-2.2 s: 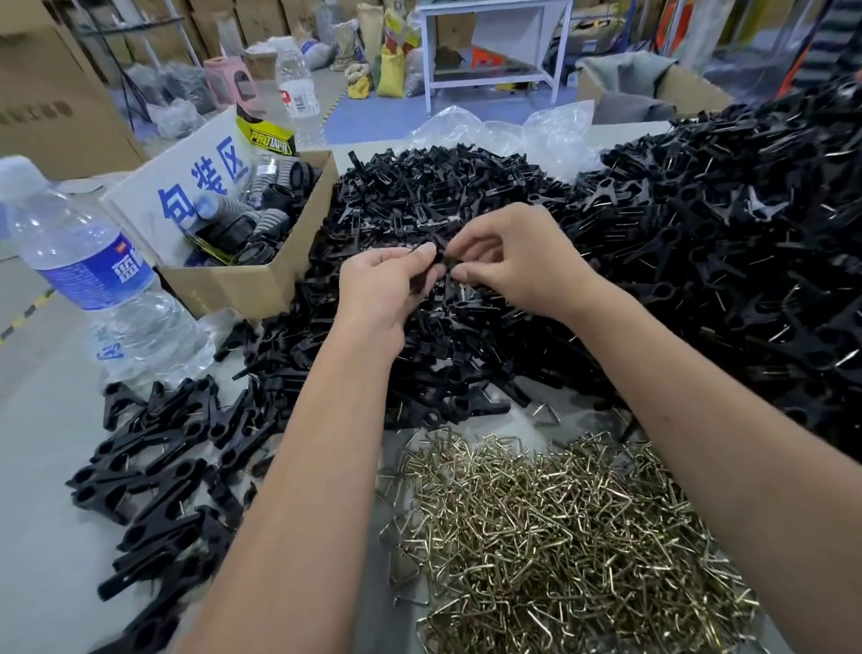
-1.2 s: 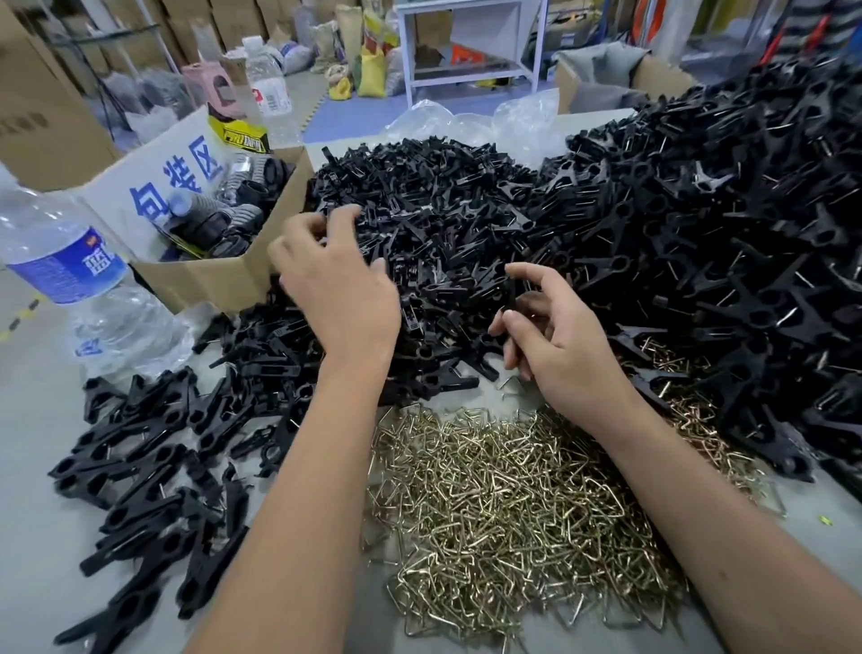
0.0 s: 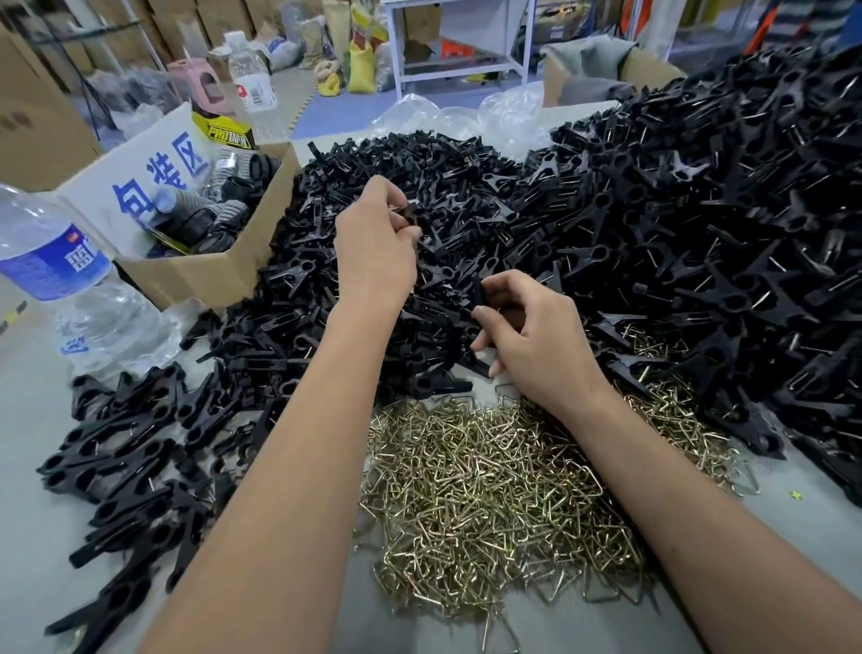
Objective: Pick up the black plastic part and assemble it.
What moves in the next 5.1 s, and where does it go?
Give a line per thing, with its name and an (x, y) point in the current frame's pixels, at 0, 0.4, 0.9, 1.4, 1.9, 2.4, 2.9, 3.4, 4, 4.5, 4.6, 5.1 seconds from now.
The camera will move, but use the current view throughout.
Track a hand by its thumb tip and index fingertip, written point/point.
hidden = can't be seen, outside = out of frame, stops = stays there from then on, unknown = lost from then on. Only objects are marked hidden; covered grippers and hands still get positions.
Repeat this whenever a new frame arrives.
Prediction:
black plastic clip half: (483, 297) (478, 299) (485, 289) (484, 295) (480, 298) (488, 310) (485, 313) (484, 317) (466, 293) (459, 296) (459, 300) (477, 312)
black plastic clip half: (407, 216) (417, 246) (429, 280) (463, 291) (464, 291) (470, 308) (463, 306) (469, 306) (465, 279) (457, 283) (457, 286) (473, 296)
brass wire spring: hidden hidden hidden hidden hidden hidden hidden hidden hidden hidden (506, 327) (497, 304)
left hand: (407, 231)/(404, 208) (414, 233)/(418, 231) (414, 293)/(446, 259) (456, 301)/(456, 265) (459, 306)/(457, 268) (471, 299)/(467, 300) (450, 299)/(456, 303) (462, 307)/(466, 312) (449, 310)/(448, 281) (443, 304)/(445, 276) (445, 307)/(447, 279) (452, 319)/(458, 290)
right hand: (481, 307)/(480, 291) (474, 313)/(477, 303) (485, 308)/(480, 279) (487, 312)/(486, 273) (484, 315)/(482, 273) (474, 323)/(487, 309) (475, 326)/(480, 312) (473, 330)/(480, 317) (492, 311)/(495, 322) (511, 370)/(518, 367) (508, 333)/(509, 331) (506, 307)/(498, 297)

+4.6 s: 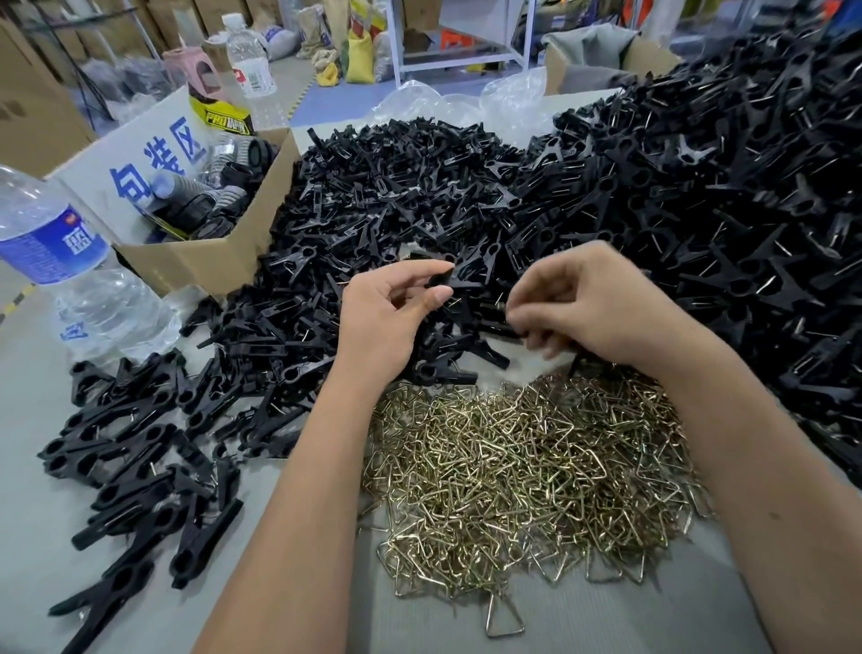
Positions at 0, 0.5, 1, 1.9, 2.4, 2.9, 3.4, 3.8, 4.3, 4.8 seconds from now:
black plastic clip half: (462, 285) (480, 297) (487, 315) (485, 302) (497, 301) (523, 216) hidden hidden hidden hidden
black plastic clip half: (461, 271) (476, 281) (485, 297) (486, 283) (499, 280) (530, 197) hidden hidden hidden hidden
brass wire spring: (509, 312) (501, 289) (503, 303) (496, 291) (505, 289) hidden hidden hidden hidden hidden
black plastic clip half: hidden hidden hidden hidden hidden hidden hidden (399, 208) (400, 190) (430, 215)
black plastic clip half: hidden hidden hidden hidden hidden hidden hidden (416, 208) (421, 191) (453, 230)
left hand: (448, 292)/(450, 263) (455, 304)/(461, 275) (465, 317)/(474, 290) (471, 313)/(464, 282) (470, 310)/(459, 284) (441, 273)/(435, 255) (403, 241)/(422, 197) (397, 231)/(400, 220) (414, 209)/(397, 192) (435, 244)/(424, 207)
right hand: (512, 318)/(512, 316) (509, 292)/(501, 281) (503, 305)/(527, 282) (502, 285)/(464, 277) (519, 283)/(493, 273) (517, 215)/(504, 199) (456, 188)/(430, 194) (418, 233)/(408, 201) (438, 182)/(422, 184) (449, 262)/(456, 217)

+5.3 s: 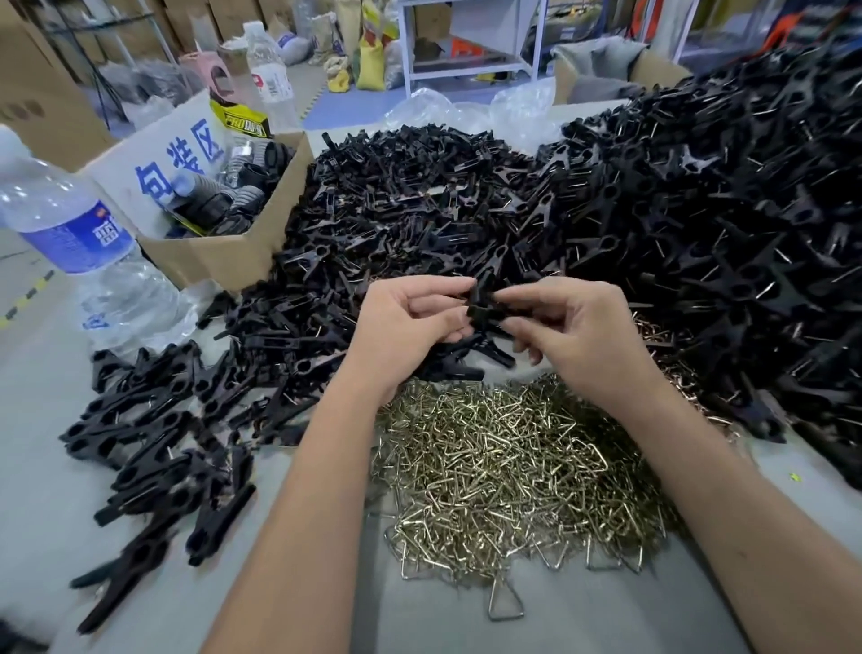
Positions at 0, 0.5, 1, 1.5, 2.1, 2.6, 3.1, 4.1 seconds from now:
black plastic clip half: (478, 295) (490, 309) (494, 306) (451, 268) (477, 286) (495, 308) (497, 308) (513, 312)
black plastic clip half: (494, 312) (492, 326) (496, 322) (456, 282) (482, 303) (498, 324) (503, 324) (521, 326)
brass wire spring: hidden hidden hidden hidden (516, 301) (512, 307) (511, 312) (525, 316)
left hand: (463, 320)/(471, 291) (469, 318)/(483, 304) (482, 321)/(484, 308) (450, 295)/(440, 264) (465, 317)/(464, 283) (482, 336)/(485, 299) (489, 338)/(492, 301) (489, 338)/(461, 305)
right hand: (509, 328)/(495, 301) (504, 336)/(501, 317) (502, 331)/(505, 314) (495, 392)/(519, 382) (521, 305)/(523, 293) (520, 302)/(528, 305) (510, 305)/(525, 308) (534, 307)/(515, 307)

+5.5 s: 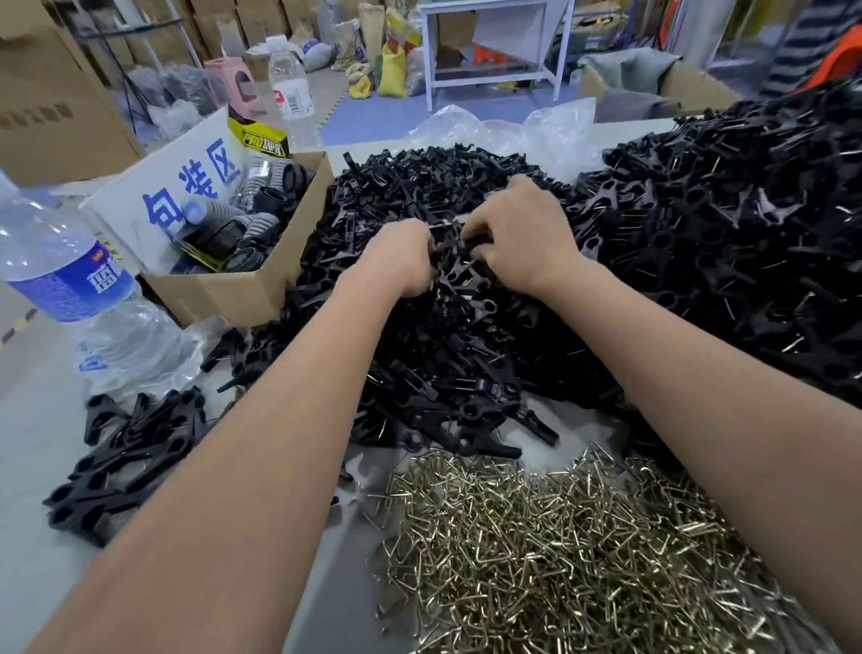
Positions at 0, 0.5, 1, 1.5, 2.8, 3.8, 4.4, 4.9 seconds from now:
black plastic clip half: hidden (489, 322) (515, 370) (525, 369) (463, 309) (502, 354) (524, 370) (547, 369)
black plastic clip half: hidden (521, 326) (528, 391) (537, 382) (470, 325) (506, 374) (525, 390) (549, 386)
brass wire spring: hidden hidden hidden hidden (562, 350) (536, 369) (541, 375) (560, 376)
left hand: (425, 268)/(425, 260) (474, 321)/(486, 316) (493, 373)/(512, 364) (516, 391)/(518, 360) (463, 348)/(448, 311) (492, 388)/(484, 350) (514, 406)/(507, 364) (521, 404)/(500, 358)
right hand: (474, 244)/(460, 232) (543, 330)/(521, 320) (527, 402)/(527, 386) (536, 385)/(539, 374) (570, 354)/(553, 348) (540, 377)/(546, 368) (552, 374)/(557, 361) (589, 373)/(538, 354)

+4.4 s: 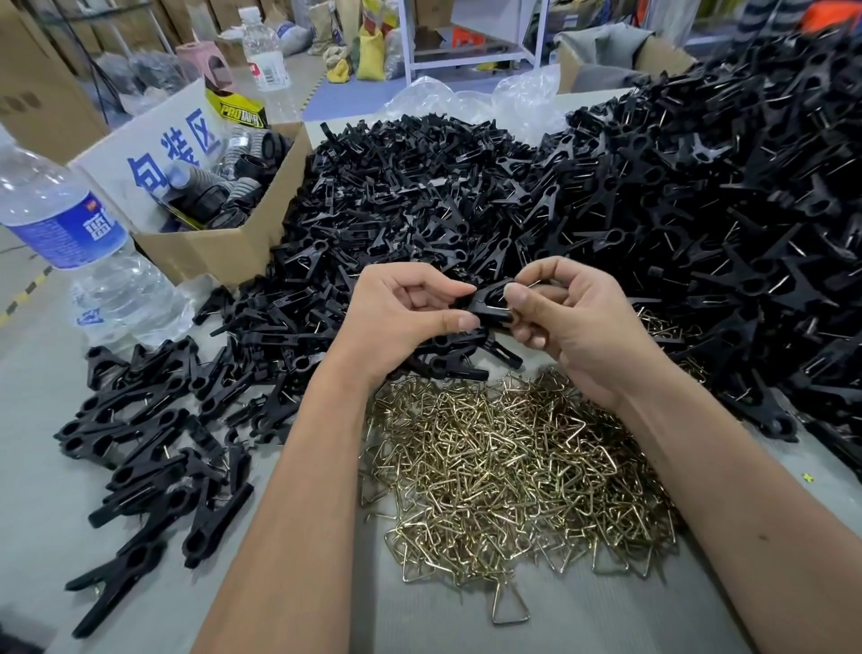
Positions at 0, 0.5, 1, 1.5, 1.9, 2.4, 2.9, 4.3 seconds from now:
black plastic clip half: (485, 295) (502, 287) (515, 280) (558, 195) hidden hidden hidden hidden
black plastic clip half: (486, 313) (505, 302) (520, 294) (556, 208) hidden hidden hidden hidden
brass wire spring: (500, 299) (513, 293) (529, 286) hidden hidden hidden hidden hidden
black plastic clip half: hidden hidden hidden hidden (462, 246) (500, 266) (503, 273) (481, 284)
black plastic clip half: hidden hidden hidden hidden hidden (444, 315) (417, 257) (469, 273)
left hand: (477, 327)/(471, 293) (482, 322)/(463, 285) (485, 303)/(469, 275) (501, 333)/(498, 319) (431, 247)/(440, 247) (452, 321)/(448, 307) (405, 247)/(407, 224) (458, 293)/(468, 254)
right hand: (508, 294)/(515, 288) (533, 281)/(494, 275) (533, 280)/(516, 269) (541, 199)/(530, 195) (459, 278)/(452, 260) (492, 279)/(516, 228) (504, 265)/(502, 278) (494, 288)/(488, 270)

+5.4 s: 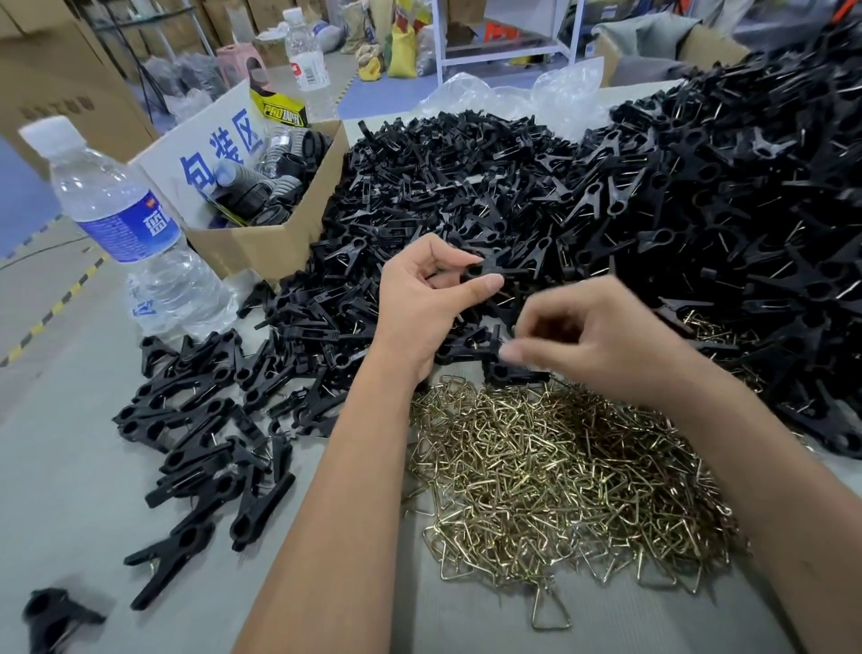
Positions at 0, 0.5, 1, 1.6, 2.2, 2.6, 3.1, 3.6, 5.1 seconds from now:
black plastic clip half: (490, 276) (504, 282) (501, 279) (510, 295) (529, 308) (541, 305) (558, 301) (579, 289) hidden
black plastic clip half: (489, 262) (501, 267) (496, 265) (506, 280) (528, 291) (539, 286) (559, 282) (577, 275) hidden
brass wire spring: hidden (512, 348) (513, 354) (544, 285) (546, 296) (552, 293) (569, 289) (590, 281) hidden
left hand: (501, 286)/(474, 270) (510, 298)/(482, 277) (503, 293)/(474, 274) (504, 316)/(486, 285) (519, 328)/(501, 296) (534, 328)/(515, 293) (528, 318)/(532, 272) (544, 299)/(535, 270) (457, 333)/(473, 312)
right hand: (500, 358)/(521, 365) (522, 339)/(528, 343) (529, 356)/(516, 338) (551, 291)/(552, 283) (545, 294)/(554, 293) (560, 284)/(534, 292) (583, 278)/(545, 270) (599, 265)/(582, 264) (484, 341)/(475, 325)

